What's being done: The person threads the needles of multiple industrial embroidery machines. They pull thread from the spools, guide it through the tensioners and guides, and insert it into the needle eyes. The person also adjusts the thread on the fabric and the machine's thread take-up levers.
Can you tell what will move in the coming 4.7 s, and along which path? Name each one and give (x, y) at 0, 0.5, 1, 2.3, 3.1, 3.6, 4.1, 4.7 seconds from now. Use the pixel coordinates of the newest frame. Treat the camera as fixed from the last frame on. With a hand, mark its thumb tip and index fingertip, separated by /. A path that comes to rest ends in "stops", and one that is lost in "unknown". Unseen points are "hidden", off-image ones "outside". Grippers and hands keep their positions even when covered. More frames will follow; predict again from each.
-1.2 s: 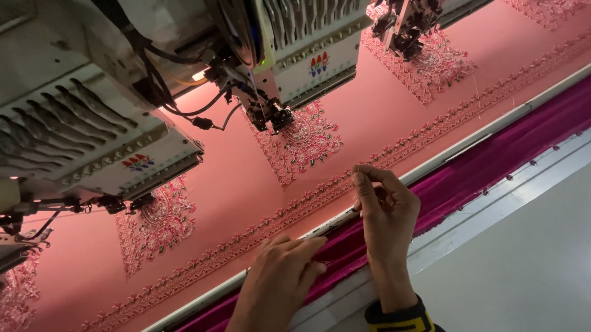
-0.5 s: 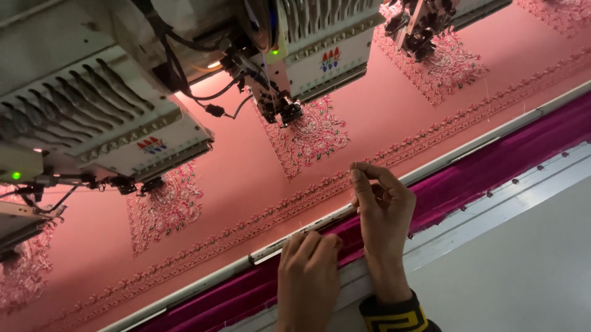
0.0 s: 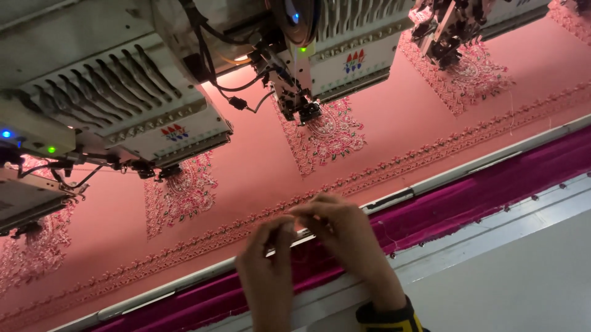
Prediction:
thin loose thread: (293, 215) (287, 210) (294, 209) (324, 196) (296, 212) (277, 210) (275, 219) (289, 202)
left hand: (290, 226)/(293, 222) (287, 216)/(287, 209) (291, 212)/(290, 193) (321, 215)/(322, 192) (289, 210)/(294, 220) (275, 214)/(284, 234) (207, 207)/(230, 209) (282, 207)/(292, 196)
right hand: (298, 219)/(288, 211) (294, 223)/(280, 205) (298, 216)/(292, 205) (317, 201)/(317, 210) (300, 227)/(294, 217) (286, 242)/(276, 212) (292, 223)/(288, 225) (290, 212)/(287, 210)

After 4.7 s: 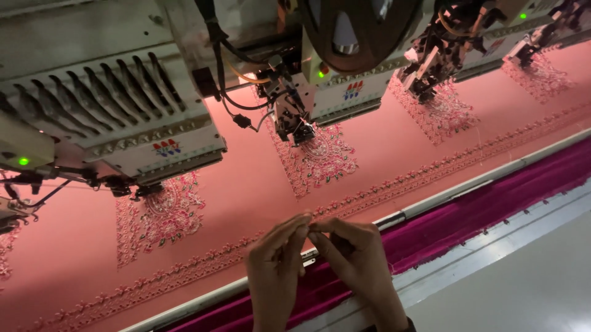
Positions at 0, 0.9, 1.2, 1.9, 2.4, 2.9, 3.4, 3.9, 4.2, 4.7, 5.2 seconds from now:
thin loose thread: (309, 224) (294, 243) (285, 247) (256, 243) (294, 235) (257, 252) (265, 300) outside hidden hidden hidden
left hand: (304, 229)/(312, 218) (293, 262)/(296, 267) (291, 268)/(283, 266) (227, 231)/(233, 244) (296, 242)/(294, 237) (214, 250)/(241, 252) (253, 310)/(261, 295) unknown
right hand: (311, 234)/(306, 232) (299, 237)/(297, 231) (292, 240)/(287, 235) (278, 255)/(273, 249) (298, 239)/(295, 237) (284, 255)/(279, 252) (274, 302)/(276, 297) outside unknown

